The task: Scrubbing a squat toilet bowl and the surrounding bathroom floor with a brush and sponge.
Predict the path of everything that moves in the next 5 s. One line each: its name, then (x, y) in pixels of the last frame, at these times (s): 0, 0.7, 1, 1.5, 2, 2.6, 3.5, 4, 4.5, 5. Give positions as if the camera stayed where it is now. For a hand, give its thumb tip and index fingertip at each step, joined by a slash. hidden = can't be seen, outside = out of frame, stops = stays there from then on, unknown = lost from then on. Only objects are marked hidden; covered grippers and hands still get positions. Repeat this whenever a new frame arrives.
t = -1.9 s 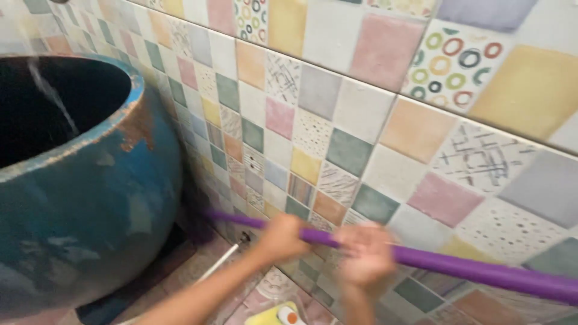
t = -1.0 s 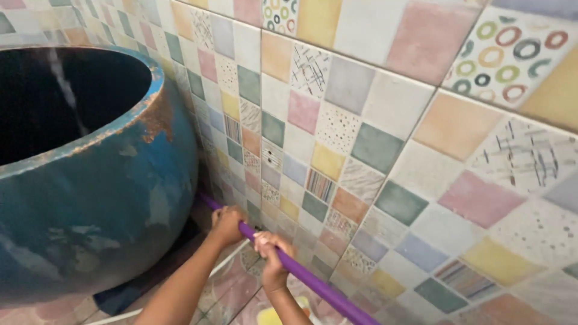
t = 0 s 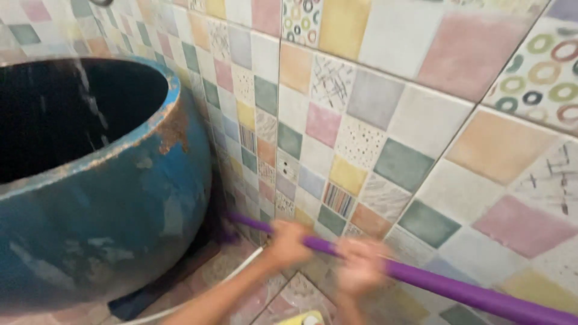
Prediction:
purple long-handled broom: (325, 246) (340, 239) (329, 241) (319, 236) (340, 251) (339, 247) (378, 259) (344, 241) (334, 240) (321, 231)
left hand: (305, 239)/(307, 235) (291, 212)/(290, 214) (289, 222)/(286, 222) (261, 211)/(257, 205) (282, 220)/(281, 208) (277, 210)/(275, 198) (351, 248)/(349, 250) (285, 198)/(283, 197) (280, 192)/(283, 184) (263, 204)/(267, 201)
right hand: (356, 232)/(349, 244) (343, 224)/(334, 236) (356, 238)/(342, 236) (300, 212)/(294, 223) (320, 226)/(314, 233) (318, 223)/(313, 230) (472, 258)/(459, 285) (336, 218)/(324, 222) (317, 207)/(310, 218) (302, 205)/(294, 214)

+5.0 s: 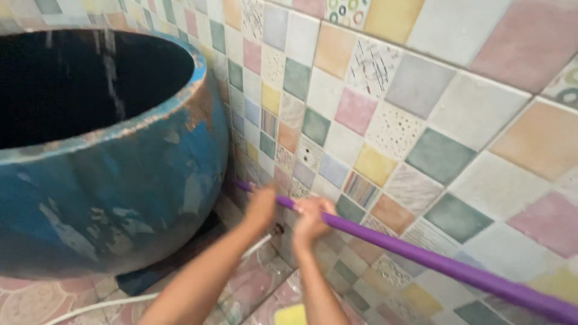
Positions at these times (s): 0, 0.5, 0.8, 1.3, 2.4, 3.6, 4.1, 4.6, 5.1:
purple long-handled broom: (334, 221) (355, 191) (391, 202) (361, 170) (272, 226) stops
clear tub of yellow soap: (290, 316) (290, 316) (290, 316) (290, 316) outside (254, 319) outside outside hidden
white and orange scrub brush: outside outside outside outside outside outside outside (91, 280) hidden
left hand: (268, 199)/(272, 195) (317, 205)/(319, 185) (348, 216)/(348, 196) (331, 194)/(327, 178) outside/(285, 310) outside/(235, 303) outside/(213, 306) outside unknown
right hand: (316, 197)/(309, 205) (435, 117)/(419, 155) (479, 107)/(451, 150) (389, 121)/(404, 118) outside outside outside (148, 288)/(161, 258) unknown

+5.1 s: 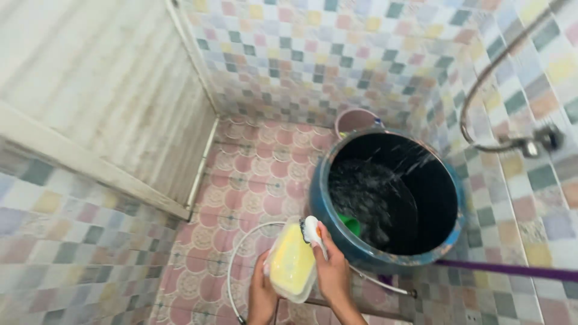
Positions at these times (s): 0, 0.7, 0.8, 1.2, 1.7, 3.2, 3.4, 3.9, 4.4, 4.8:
clear tub of yellow soap: (293, 261) (283, 215) (284, 210) (248, 177) (186, 164) (255, 169) (257, 169) (257, 178) (255, 183) (255, 183)
white and orange scrub brush: (315, 234) (286, 212) (282, 204) (233, 150) (160, 117) (250, 138) (251, 146) (264, 163) (277, 179) (280, 179)
dark stone: hidden hidden hidden (272, 133) (272, 133) (272, 133) (272, 133) (272, 133) (276, 142) (286, 148)
left hand: (272, 266)/(273, 251) (257, 232)/(258, 218) (256, 228)/(256, 214) (214, 186)/(223, 178) (147, 155)/(160, 156) (254, 141)/(256, 148) (258, 143)/(260, 150) (261, 151)/(262, 157) (275, 165)/(290, 157) (287, 168)/(298, 158)
right hand: (314, 243)/(321, 224) (296, 229)/(289, 202) (295, 223)/(286, 196) (247, 171)/(246, 155) (167, 134)/(166, 123) (246, 142)/(256, 137) (248, 150)/(256, 145) (260, 165)/(265, 165) (272, 178)/(279, 183) (274, 177)/(278, 183)

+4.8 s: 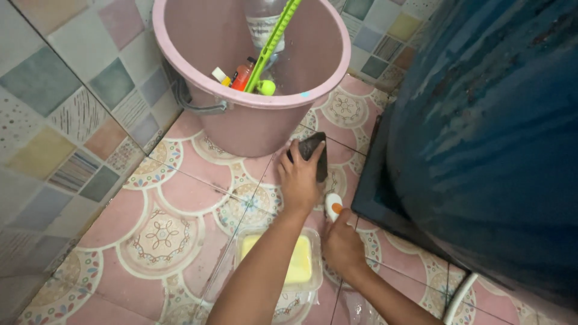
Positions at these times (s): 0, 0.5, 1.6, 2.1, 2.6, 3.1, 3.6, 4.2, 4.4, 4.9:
white and orange scrub brush: (335, 209) (325, 187) hidden (321, 155) (308, 193) (306, 205) (315, 173) (334, 150) (333, 197) (338, 222)
dark stone: (312, 155) (301, 133) (318, 107) (332, 120) stops
left hand: (319, 181)/(322, 140) (326, 157)/(333, 147) (358, 111)/(358, 83) (246, 213)/(254, 197) (210, 204)/(201, 180) (217, 206)/(212, 181) (223, 206)/(225, 185) (223, 205)/(226, 186) stops
right hand: (328, 221)/(343, 216) (320, 208)/(329, 197) (307, 168)/(326, 156) (328, 174)/(332, 167) (320, 212)/(320, 191) (311, 213)/(317, 192) (315, 189)/(325, 165) (330, 178)/(340, 165) (330, 171)/(338, 161) (338, 236)/(348, 217)

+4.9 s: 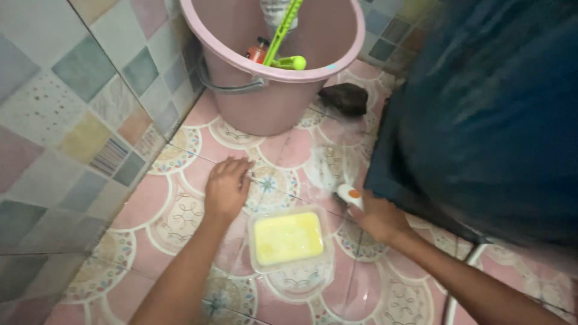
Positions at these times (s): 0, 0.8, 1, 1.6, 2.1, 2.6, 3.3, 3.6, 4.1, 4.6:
clear tub of yellow soap: (288, 238) (288, 238) (288, 238) (311, 243) (318, 244) (319, 245) (330, 243) (339, 247) stops
white and orange scrub brush: (353, 196) (421, 220) (377, 208) (426, 224) (445, 231) (447, 231) (422, 220) (421, 220) (404, 208) (410, 212)
left hand: (249, 176)/(251, 165) (271, 224)/(271, 216) (272, 225)/(273, 214) (307, 217)/(309, 209) (308, 220)/(313, 210) (311, 220)/(317, 210) (324, 217)/(333, 210) stops
right hand: (354, 208)/(362, 192) (427, 233)/(432, 240) (399, 221)/(398, 215) (439, 244)/(434, 232) (458, 247)/(444, 232) (456, 247)/(443, 231) (444, 238)/(446, 243) (435, 239)/(438, 232) (415, 220)/(417, 219) (423, 234)/(423, 227)

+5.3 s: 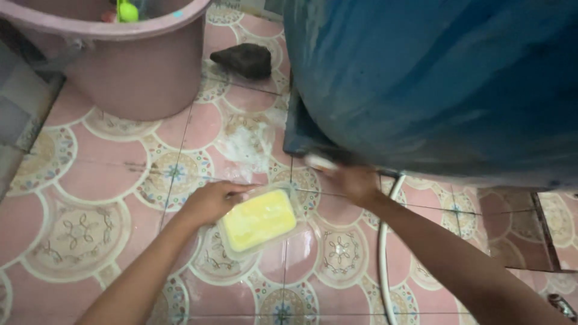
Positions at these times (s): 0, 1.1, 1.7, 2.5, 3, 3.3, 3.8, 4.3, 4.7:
clear tub of yellow soap: (259, 219) (260, 218) (262, 216) (235, 218) (199, 220) (182, 226) (188, 221) (196, 233) (189, 235)
white and orange scrub brush: (322, 163) (361, 170) (380, 174) (372, 169) (301, 185) (265, 162) (261, 171) (297, 223) (335, 248)
left hand: (246, 200)/(254, 189) (243, 197)/(250, 189) (240, 200)/(247, 191) (206, 205)/(215, 192) (159, 207)/(173, 194) (138, 218)/(152, 206) (145, 218)/(150, 202) (191, 202)/(198, 186) (310, 256)/(315, 227)
right hand: (337, 176)/(337, 176) (374, 182)/(378, 182) (378, 180)/(381, 184) (380, 174)/(381, 184) (308, 182)/(312, 202) (264, 171)/(277, 171) (277, 185)/(283, 174) (312, 227)/(316, 220) (473, 303)/(480, 303)

